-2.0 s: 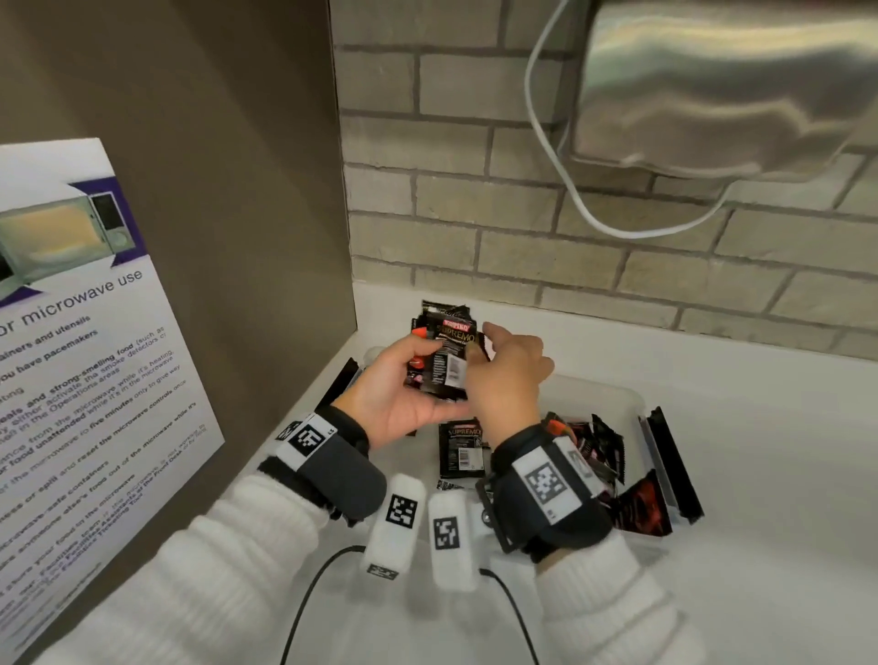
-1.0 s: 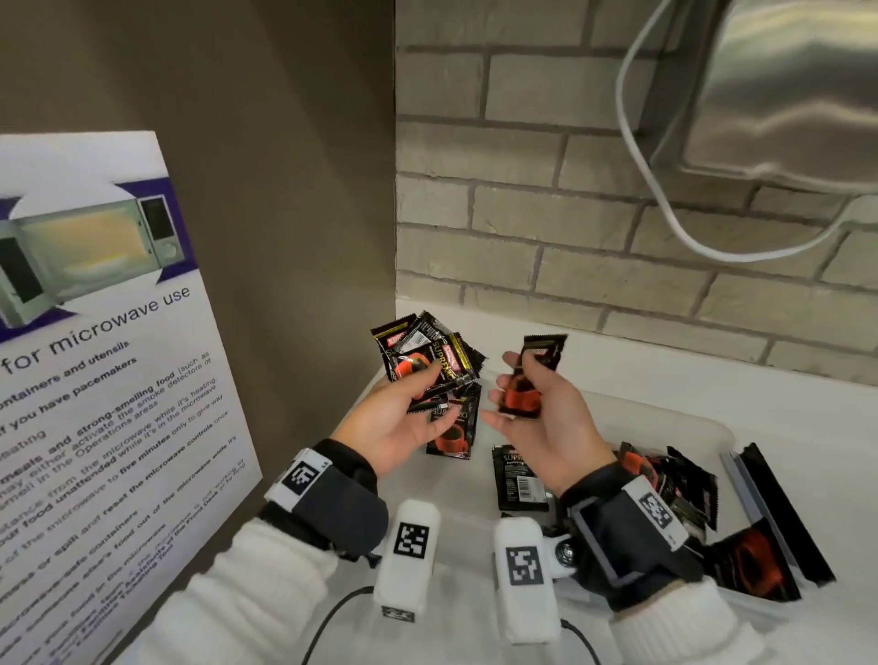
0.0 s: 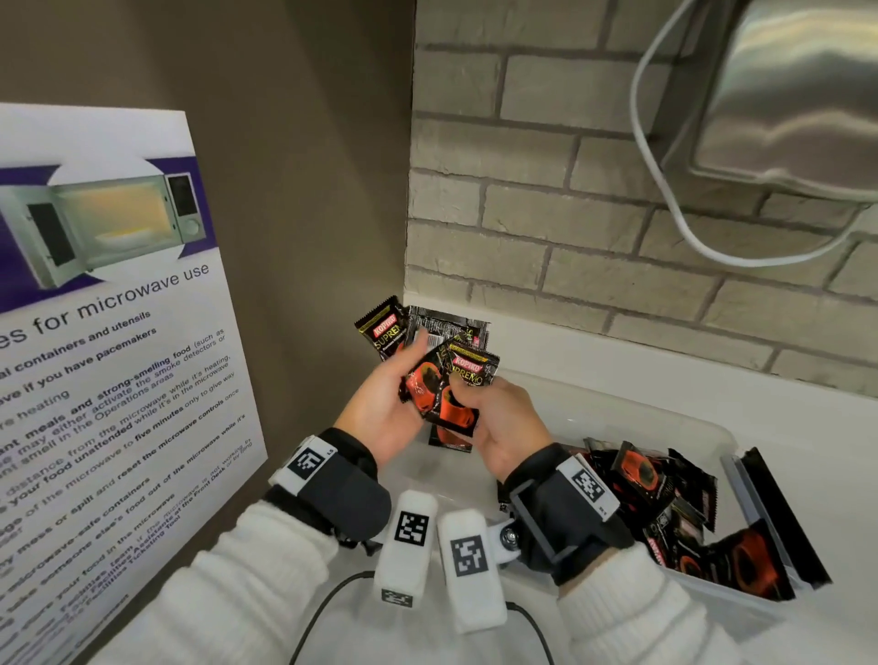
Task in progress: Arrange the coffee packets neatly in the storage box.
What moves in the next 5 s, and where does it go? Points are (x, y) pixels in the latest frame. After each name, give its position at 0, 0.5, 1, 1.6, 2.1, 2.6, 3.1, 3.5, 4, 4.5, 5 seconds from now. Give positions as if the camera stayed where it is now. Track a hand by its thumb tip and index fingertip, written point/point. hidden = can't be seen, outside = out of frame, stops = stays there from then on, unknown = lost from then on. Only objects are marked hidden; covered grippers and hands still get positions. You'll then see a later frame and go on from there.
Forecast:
bunch of black coffee packets: (431, 357) (401, 337) (471, 366) (480, 363) (446, 357) (472, 369) (457, 427) (451, 427) (447, 430) (444, 434) (438, 439)
left hand: (437, 339)/(455, 336) (428, 364)/(414, 331) (443, 392)/(475, 338) (438, 364)/(436, 341) (457, 377)/(443, 347) (429, 352)/(427, 329) (421, 354)/(432, 347) (418, 354)/(433, 353) (420, 351)/(435, 354) (407, 327)/(435, 350) (399, 328)/(434, 352)
right hand: (443, 377)/(447, 371) (490, 371)/(493, 361) (478, 346)/(464, 348) (474, 366)/(482, 359) (469, 360)/(455, 346) (466, 368)/(468, 359) (471, 420)/(468, 417) (446, 442)/(458, 441) (449, 436)/(456, 431) (427, 380)/(440, 398) (451, 371)/(435, 389)

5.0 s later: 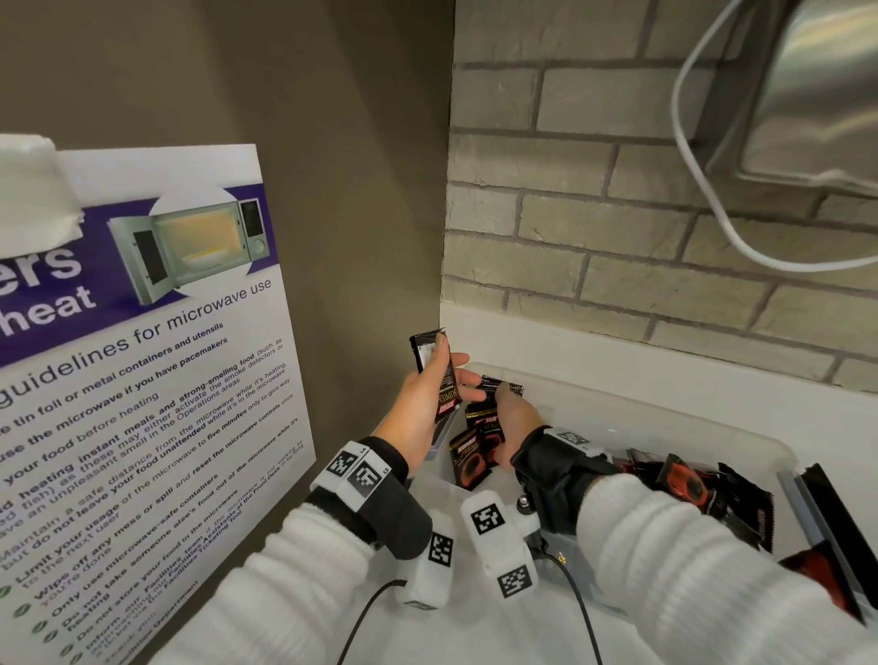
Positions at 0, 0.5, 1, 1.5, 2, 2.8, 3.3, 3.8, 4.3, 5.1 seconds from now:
bunch of black coffee packets: (476, 446) (478, 441) (486, 436) (486, 438) (450, 409) stops
small stack of black coffee packets: (434, 366) (434, 367) (436, 368) (442, 372) (465, 363) (482, 354) (459, 360) (497, 378) (482, 440) (451, 440)
left hand: (440, 337)/(473, 360) (440, 337)/(472, 358) (438, 337)/(473, 356) (410, 326)/(477, 349) (481, 347)/(474, 347) (367, 314)/(437, 330) (447, 352)/(442, 328) (451, 379)/(441, 361) (431, 404)/(433, 374) (411, 409)/(418, 378)
right hand: (489, 379)/(472, 397) (484, 467)/(489, 463) (469, 435)/(473, 435) (481, 429)/(475, 425) (473, 342)/(452, 359) (475, 366)/(483, 357) (476, 344)/(446, 344) (495, 395)/(503, 389) (479, 438)/(485, 442) (510, 437)/(504, 423)

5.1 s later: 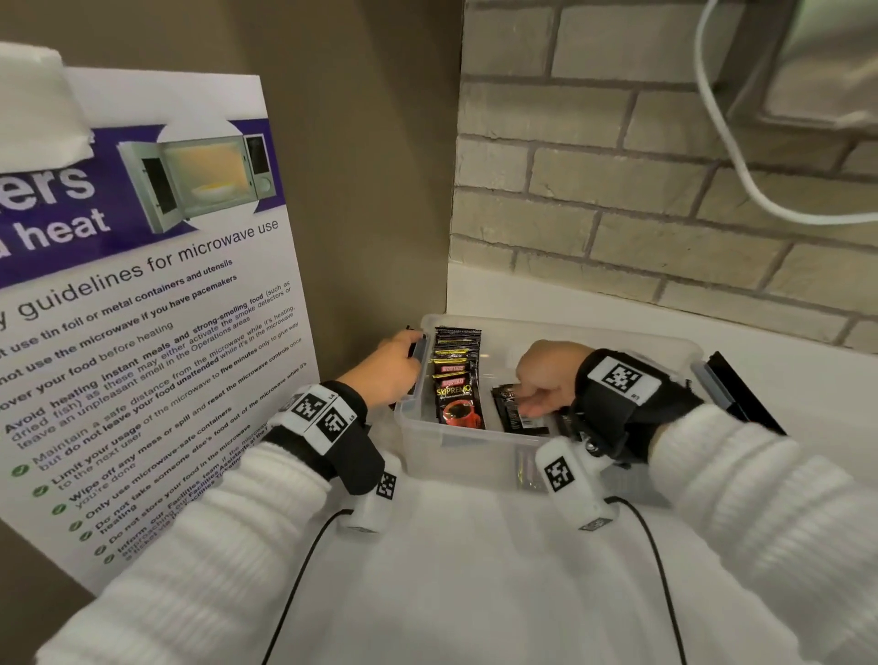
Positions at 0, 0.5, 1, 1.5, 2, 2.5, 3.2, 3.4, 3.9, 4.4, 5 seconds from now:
black and red coffee packet: hidden hidden hidden hidden hidden hidden hidden hidden hidden (641, 328) (463, 313)
black and red coffee packet: hidden hidden hidden hidden hidden hidden hidden hidden (616, 391) (628, 309) (526, 310)
left hand: (416, 362)/(424, 333) (434, 381)/(422, 329) (437, 372)/(429, 328) (437, 374)/(427, 327) (438, 375)/(424, 328) (439, 376)/(424, 326) (438, 373)/(426, 327) (437, 375)/(425, 326) (434, 375)/(426, 325) (454, 327)/(432, 299) (470, 327)/(475, 296)
right hand: (512, 390)/(508, 378) (548, 396)/(543, 369) (479, 420)/(502, 427) (472, 416)/(480, 419) (470, 380)/(482, 374) (454, 401)/(472, 407) (505, 372)/(514, 370) (607, 381)/(568, 363) (642, 408)/(600, 387) (627, 296)/(619, 287) (536, 294)/(535, 285)

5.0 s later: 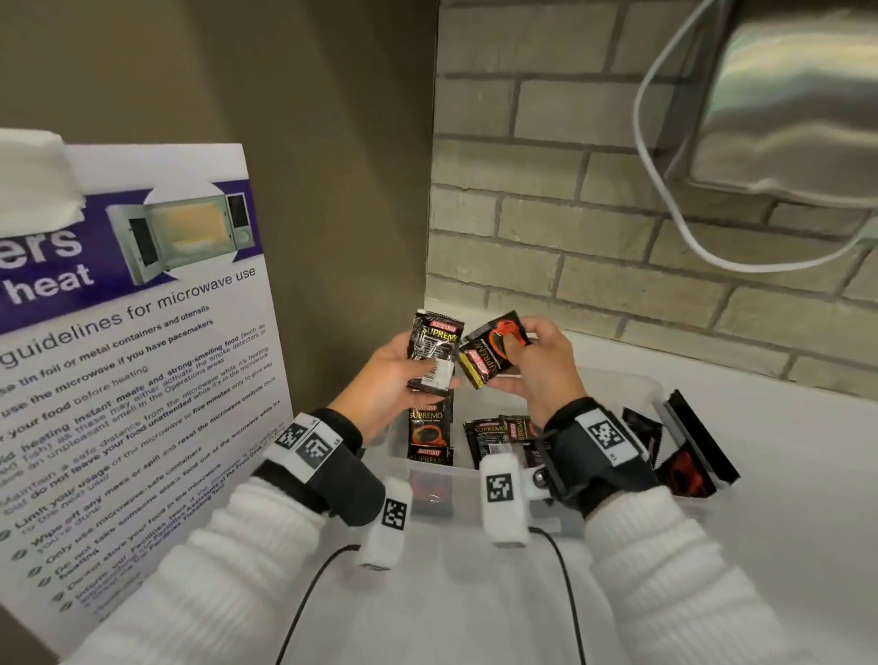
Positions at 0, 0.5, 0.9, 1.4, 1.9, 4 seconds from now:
black and red coffee packet: (434, 351) (423, 335) (421, 332) (436, 341) (481, 383) (423, 426)
black and red coffee packet: (492, 348) (477, 380) (471, 337) (429, 347) (477, 388) (422, 430)
left hand: (439, 365)/(445, 335) (428, 348)/(419, 343) (417, 345)/(419, 338) (417, 345)/(416, 335) (434, 385)/(446, 390) (394, 389)/(426, 382)
right hand: (502, 333)/(500, 326) (487, 354)/(484, 338) (473, 350)/(483, 325) (450, 370)/(442, 357) (482, 395)/(488, 392) (427, 435)/(431, 418)

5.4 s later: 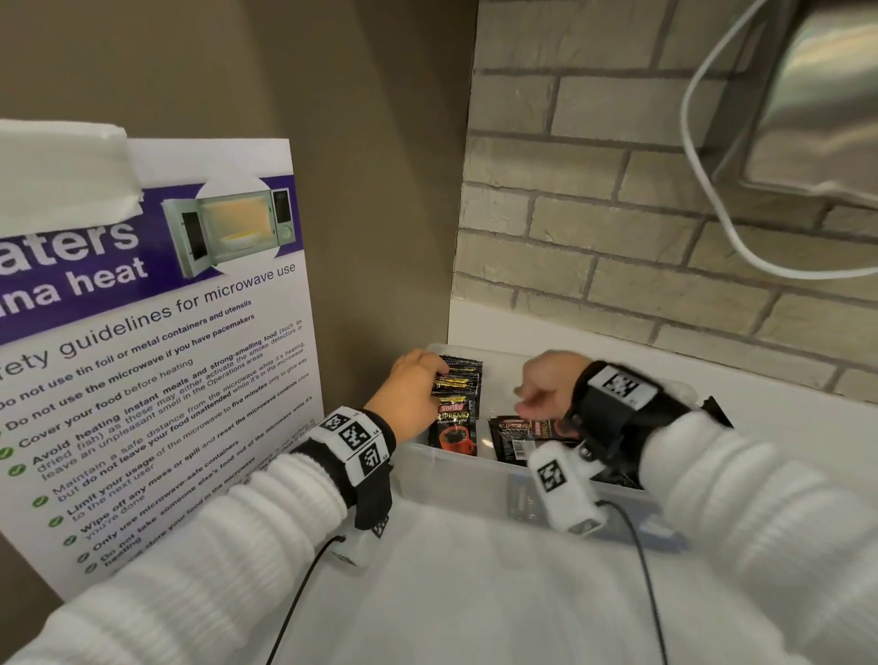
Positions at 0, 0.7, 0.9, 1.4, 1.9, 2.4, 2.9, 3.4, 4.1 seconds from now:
black coffee packet with barcode: (513, 440) (516, 439) (529, 446) (552, 414) (509, 339) (471, 348) (491, 371) (474, 357) (448, 420)
black and red coffee packet: (551, 429) (568, 421) (573, 419) (585, 413) (550, 344) (546, 393) (507, 379) (476, 352) (450, 414)
left hand: (435, 392)/(447, 364) (429, 393)/(447, 371) (429, 393)/(446, 373) (437, 393)/(448, 373) (519, 333)/(521, 326) (482, 321)/(493, 331) (491, 364)/(480, 345) (469, 349)/(466, 345) (428, 387)/(426, 366)
right hand: (522, 394)/(518, 382) (508, 459)/(541, 441) (546, 478)/(548, 445) (564, 398)/(559, 393) (543, 316)/(535, 304) (542, 331)/(546, 314) (519, 325)/(516, 314) (474, 364)/(469, 357) (452, 421)/(460, 424)

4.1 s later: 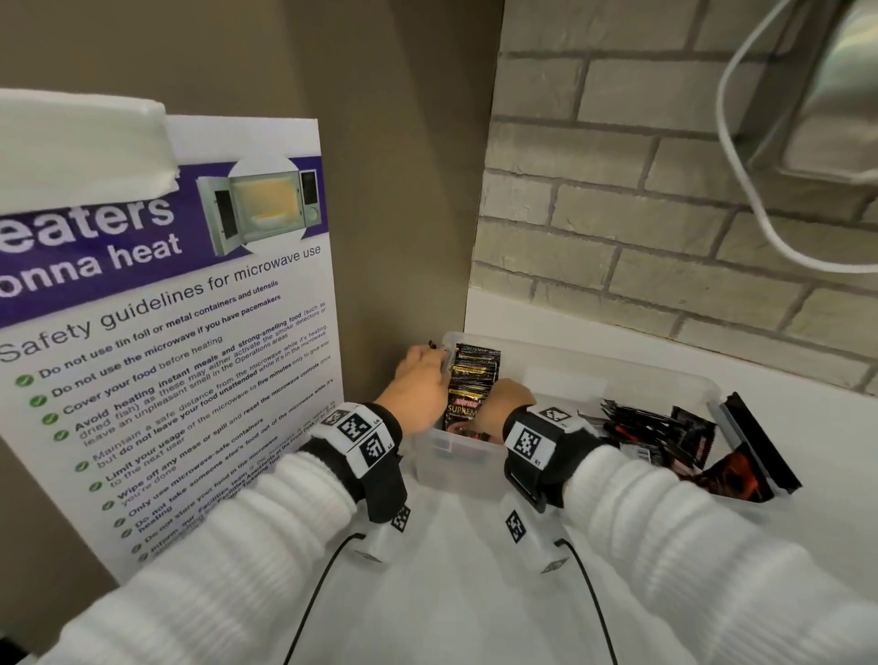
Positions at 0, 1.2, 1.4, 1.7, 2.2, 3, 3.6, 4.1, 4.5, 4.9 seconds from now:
handful of black coffee packets: hidden (606, 430) (606, 430) (616, 439) (645, 370) (591, 360) (568, 350) (538, 331) (536, 335) (504, 320)
black coffee packet with barcode: hidden hidden hidden hidden (590, 346) (599, 273) (655, 288) (624, 296) (625, 312) (562, 334)
left hand: (446, 374)/(443, 354) (448, 377)/(446, 354) (447, 377)/(446, 354) (450, 376)/(446, 354) (453, 374)/(449, 353) (616, 347)/(614, 361) (606, 343)/(558, 318) (541, 345)/(538, 328) (548, 348)/(553, 325) (521, 336)/(516, 322)
right hand: (468, 409)/(476, 412) (620, 428)/(576, 384) (627, 430)/(567, 418) (613, 430)/(597, 431) (615, 335)/(614, 340) (592, 313)/(586, 302) (645, 319)/(636, 299) (625, 328)/(615, 314) (635, 333)/(628, 328) (580, 349)/(567, 325)

